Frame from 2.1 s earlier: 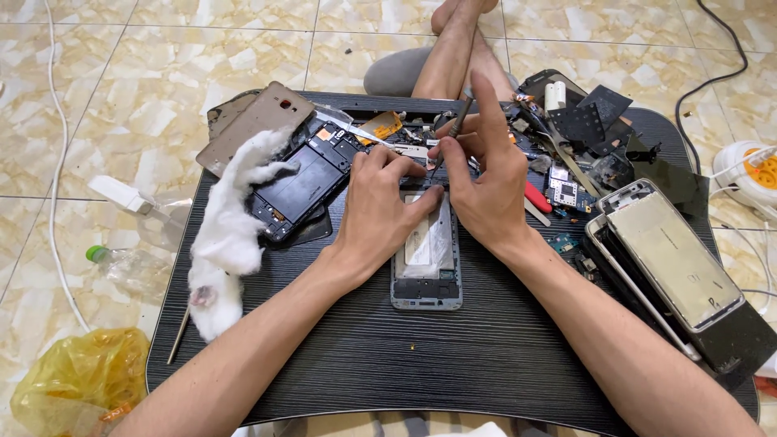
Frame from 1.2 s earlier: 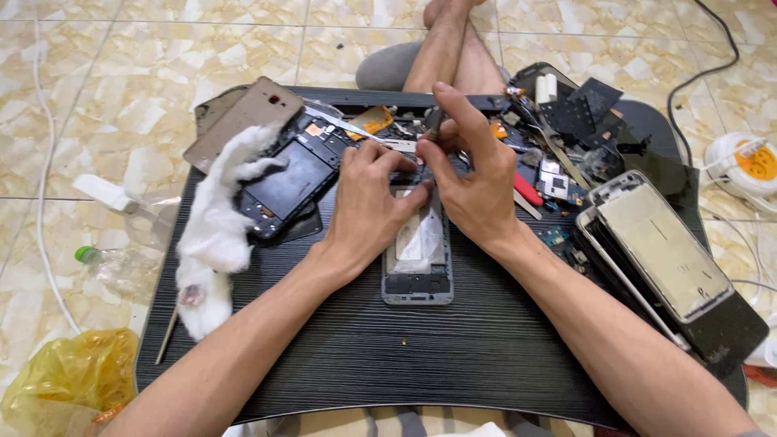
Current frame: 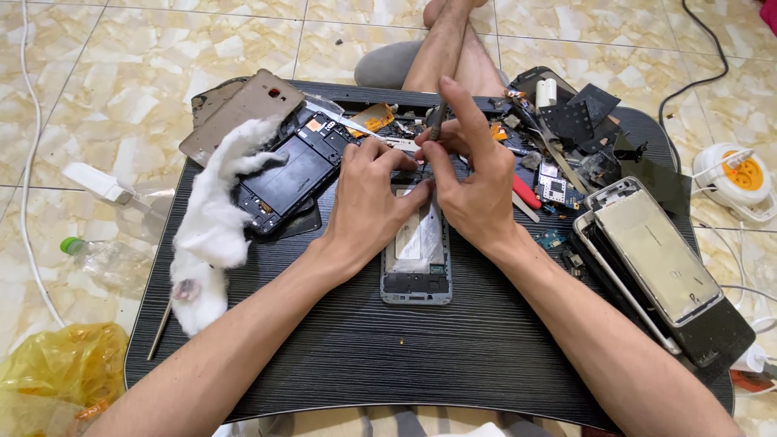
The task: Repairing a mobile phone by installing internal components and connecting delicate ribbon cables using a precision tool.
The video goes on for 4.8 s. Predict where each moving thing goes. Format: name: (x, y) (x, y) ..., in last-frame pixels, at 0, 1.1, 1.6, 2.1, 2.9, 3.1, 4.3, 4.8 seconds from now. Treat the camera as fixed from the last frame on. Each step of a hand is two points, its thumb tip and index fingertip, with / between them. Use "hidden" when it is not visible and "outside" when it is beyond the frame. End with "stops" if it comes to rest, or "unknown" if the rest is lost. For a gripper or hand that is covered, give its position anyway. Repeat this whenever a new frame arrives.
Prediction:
grey precision screwdriver: (436, 124) (438, 123) (437, 123) (446, 126) (443, 126) (445, 125) (456, 126) (455, 127)
left hand: (427, 185)/(413, 165) (430, 185)/(413, 171) (430, 184)/(413, 172) (431, 184)/(409, 168) (403, 169)/(393, 150) (405, 168)/(395, 150) (404, 161)/(405, 157) (404, 162)/(405, 160)
right hand: (429, 140)/(444, 85) (430, 137)/(452, 85) (435, 138)/(452, 84) (437, 137)/(476, 75) (437, 130)/(479, 86) (438, 131)/(481, 85) (445, 132)/(503, 84) (446, 133)/(501, 82)

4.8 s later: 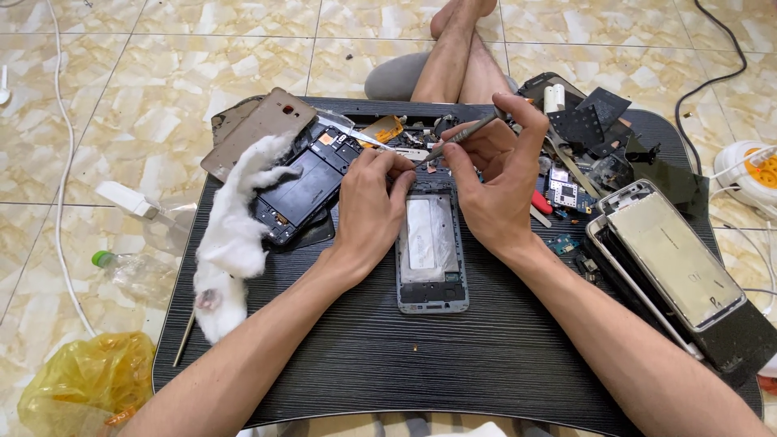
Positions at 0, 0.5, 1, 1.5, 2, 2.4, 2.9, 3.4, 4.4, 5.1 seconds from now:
grey precision screwdriver: (459, 137) (459, 133) (482, 137) (475, 134) (469, 136) (461, 140) (460, 138) (458, 135) stops
left hand: (412, 172)/(413, 170) (425, 178)/(419, 167) (443, 197)/(424, 173) (435, 195)/(418, 173) (443, 199)/(421, 174) (444, 198)/(421, 174) (443, 199)/(421, 173) (443, 199)/(422, 174) (448, 195)/(420, 174) (451, 200)/(418, 180)
right hand: (451, 143)/(502, 93) (443, 147)/(501, 84) (471, 145)/(514, 89) (464, 141)/(512, 86) (457, 145)/(497, 90) (452, 151)/(482, 99) (450, 151)/(480, 94) (451, 150)/(474, 92) (443, 149)/(470, 94) (437, 148)/(472, 97)

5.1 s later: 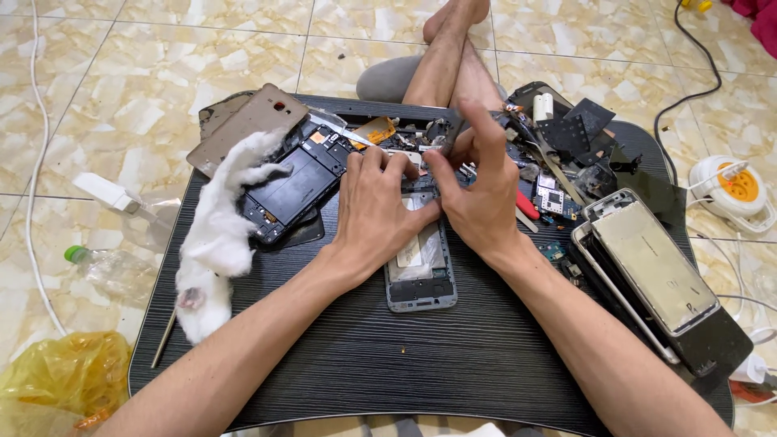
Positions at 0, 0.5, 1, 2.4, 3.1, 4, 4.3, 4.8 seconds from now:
grey precision screwdriver: (449, 138) (451, 138) (446, 137) (447, 141) (473, 137) (446, 135) stops
opened grey phone with silver battery bay: (416, 242) (416, 242) (414, 242) (412, 240) (418, 241) (424, 232) (419, 224) (418, 217)
left hand: (443, 202)/(411, 181) (441, 204)/(411, 182) (440, 204)/(411, 182) (445, 204)/(412, 181) (438, 219)/(412, 170) (430, 273)/(404, 184) (445, 263)/(388, 174) (459, 238)/(395, 187)
right hand: (432, 151)/(469, 101) (435, 150)/(472, 95) (434, 150)/(465, 95) (438, 150)/(465, 95) (451, 139)/(503, 91) (439, 133)/(476, 102) (438, 133)/(475, 113) (434, 139)/(468, 114)

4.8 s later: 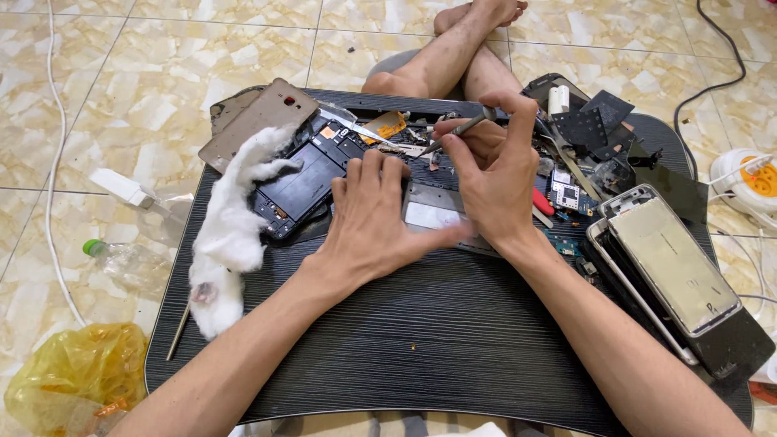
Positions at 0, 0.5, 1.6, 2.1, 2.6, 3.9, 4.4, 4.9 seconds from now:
grey precision screwdriver: (455, 132) (477, 120) (472, 131) (471, 130) (466, 128) (436, 135) (422, 141) (430, 135)
left hand: (470, 234)/(405, 182) (423, 164)/(411, 146) (413, 161)/(416, 157) (413, 163)/(415, 159) (415, 163)/(415, 159) (391, 183)/(398, 172) (390, 183)/(391, 176) (391, 183)/(390, 176)
right hand: (446, 134)/(481, 108) (468, 119)/(518, 96) (466, 125)/(513, 100) (468, 125)/(511, 99) (454, 135)/(504, 92) (424, 156)/(452, 95) (413, 156)/(427, 102) (413, 151)/(441, 94)

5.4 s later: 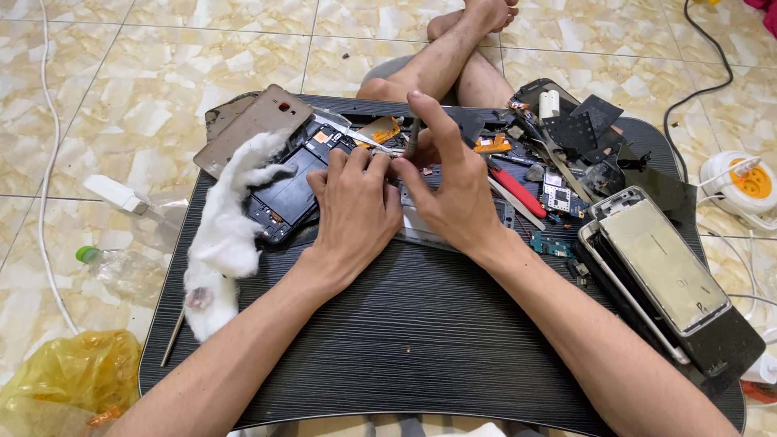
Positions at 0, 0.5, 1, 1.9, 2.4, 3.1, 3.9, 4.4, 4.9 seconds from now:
grey precision screwdriver: (413, 140) (422, 132) (419, 138) (419, 136) (416, 140) (429, 130) (420, 134) (422, 129) (418, 134)
right hand: (398, 160)/(416, 99) (414, 154)/(430, 89) (410, 155)/(427, 96) (408, 156)/(430, 91) (408, 157)/(423, 97) (407, 149)/(442, 84) (409, 156)/(428, 85) (411, 154)/(429, 84) (405, 157)/(426, 86)

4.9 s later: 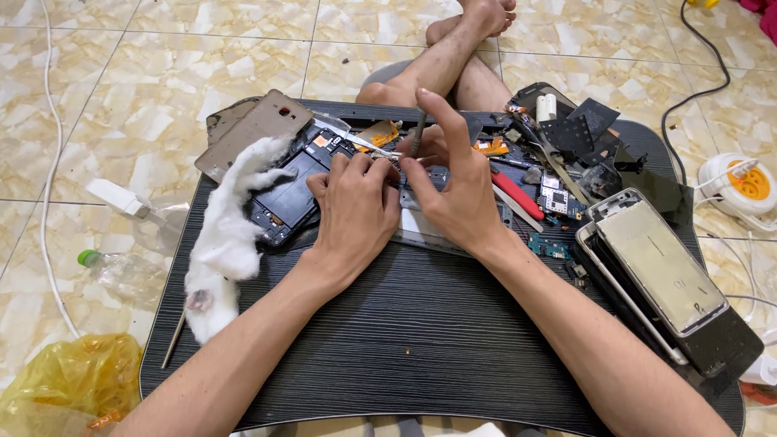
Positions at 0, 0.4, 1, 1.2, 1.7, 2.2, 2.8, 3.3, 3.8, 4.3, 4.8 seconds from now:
grey precision screwdriver: (416, 137) (418, 138) (479, 116) (481, 115) (445, 125) (432, 132) (428, 134) (438, 130) (431, 134) stops
left hand: (390, 187)/(395, 183) (392, 188)/(394, 185) (455, 260)/(425, 170) (461, 247)/(413, 174) (402, 208)/(392, 192) (392, 196)/(386, 188) (403, 192)/(394, 199) (405, 189)/(394, 187) stops
right hand: (403, 160)/(424, 90) (408, 158)/(428, 93) (459, 118)/(516, 67) (464, 118)/(517, 66) (433, 133)/(474, 76) (420, 138)/(456, 94) (419, 142)/(449, 93) (428, 132)/(463, 95) (425, 139)/(454, 98) stops

